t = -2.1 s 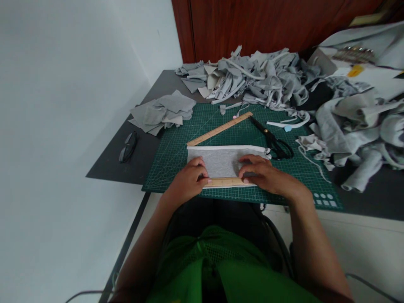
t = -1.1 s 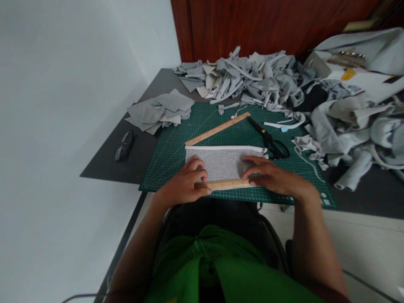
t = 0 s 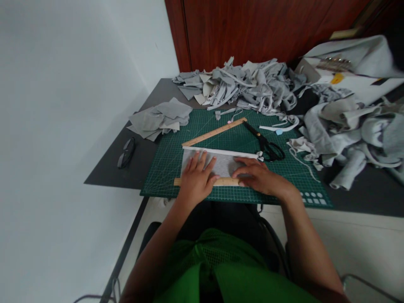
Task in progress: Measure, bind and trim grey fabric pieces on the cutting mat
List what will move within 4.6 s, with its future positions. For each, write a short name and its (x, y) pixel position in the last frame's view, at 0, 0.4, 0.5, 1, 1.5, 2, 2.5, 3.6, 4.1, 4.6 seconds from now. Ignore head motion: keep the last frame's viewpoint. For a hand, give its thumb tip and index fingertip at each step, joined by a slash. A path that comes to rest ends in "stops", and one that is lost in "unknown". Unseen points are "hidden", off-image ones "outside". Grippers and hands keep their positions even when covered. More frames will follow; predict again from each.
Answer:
narrow wooden ruler: (215, 132) (215, 132) (215, 132) (215, 132) (215, 132) (215, 132) (215, 132) (212, 133) (202, 138) (209, 155)
left hand: (215, 175)/(216, 160) (220, 183)/(225, 170) (220, 184)/(225, 171) (217, 180)/(223, 170) (220, 188)/(232, 178) (237, 212)/(234, 176) (233, 207)/(233, 175) (232, 203)/(233, 176) (234, 206)/(234, 176) (233, 207)/(233, 176)
right hand: (241, 182)/(233, 179) (255, 174)/(246, 173) (255, 175)/(246, 174) (251, 179)/(245, 174) (250, 180)/(240, 175) (253, 156)/(248, 151) (266, 150)/(259, 144) (223, 132)/(217, 130) (219, 141)/(217, 142) (224, 160)/(223, 161)

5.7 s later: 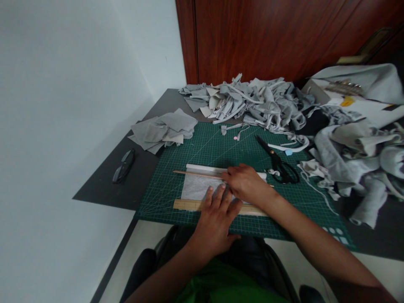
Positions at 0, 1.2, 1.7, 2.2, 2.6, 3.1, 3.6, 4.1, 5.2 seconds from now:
narrow wooden ruler: (221, 178) (228, 160) (225, 160) (226, 158) stops
right hand: (228, 182)/(226, 182) (233, 163)/(234, 165) (232, 161)/(227, 160) (240, 158)/(232, 157) stops

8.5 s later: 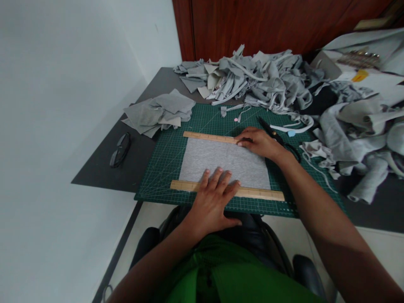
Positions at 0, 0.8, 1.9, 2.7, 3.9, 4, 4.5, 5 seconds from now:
right hand: (238, 143)/(233, 143) (239, 143)/(232, 140) (239, 143)/(232, 140) (239, 142)/(232, 140) (239, 143)/(231, 140) (238, 143)/(230, 140) (235, 141)/(229, 138) (239, 137)/(238, 135)

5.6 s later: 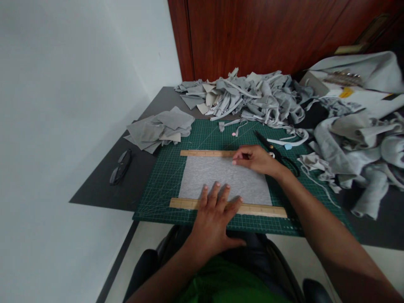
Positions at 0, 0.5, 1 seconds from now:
left hand: (247, 247)/(242, 199) (247, 248)/(241, 200) (236, 235)/(233, 194)
right hand: (233, 163)/(235, 163) (231, 193)/(230, 182) (230, 232)/(222, 211)

